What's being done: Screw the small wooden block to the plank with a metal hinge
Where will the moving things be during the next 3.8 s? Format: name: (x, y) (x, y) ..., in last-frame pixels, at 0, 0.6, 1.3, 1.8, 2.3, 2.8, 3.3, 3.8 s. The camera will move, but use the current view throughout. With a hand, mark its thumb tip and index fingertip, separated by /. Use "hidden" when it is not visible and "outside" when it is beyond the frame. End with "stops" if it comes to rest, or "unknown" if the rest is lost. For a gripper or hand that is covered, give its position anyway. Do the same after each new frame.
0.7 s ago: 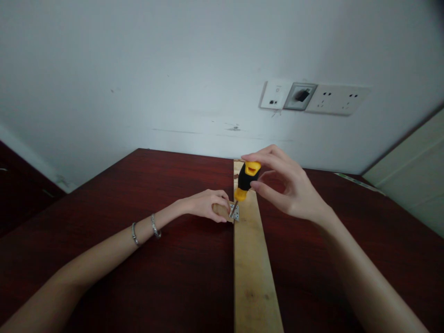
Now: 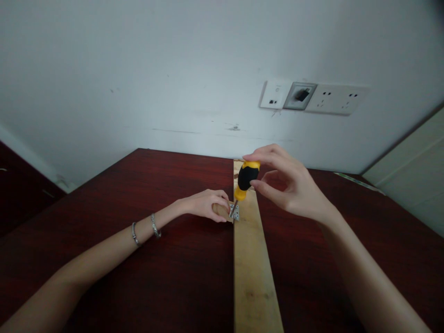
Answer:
yellow and black screwdriver: (244, 182) (248, 181) (248, 180) (262, 170) (258, 171) (254, 173) (255, 172) (262, 168)
left hand: (224, 223)/(229, 215) (224, 223)/(229, 214) (224, 223)/(229, 215) (224, 223)/(230, 213) (223, 224)/(228, 207) (224, 224)/(229, 206) (222, 225)/(230, 202) (222, 224)/(234, 195)
right hand: (255, 183)/(243, 162) (247, 183)/(247, 159) (248, 182)/(247, 158) (264, 169)/(266, 144) (259, 170)/(259, 147) (255, 173)/(253, 151) (257, 172)/(256, 148) (265, 168)/(267, 141)

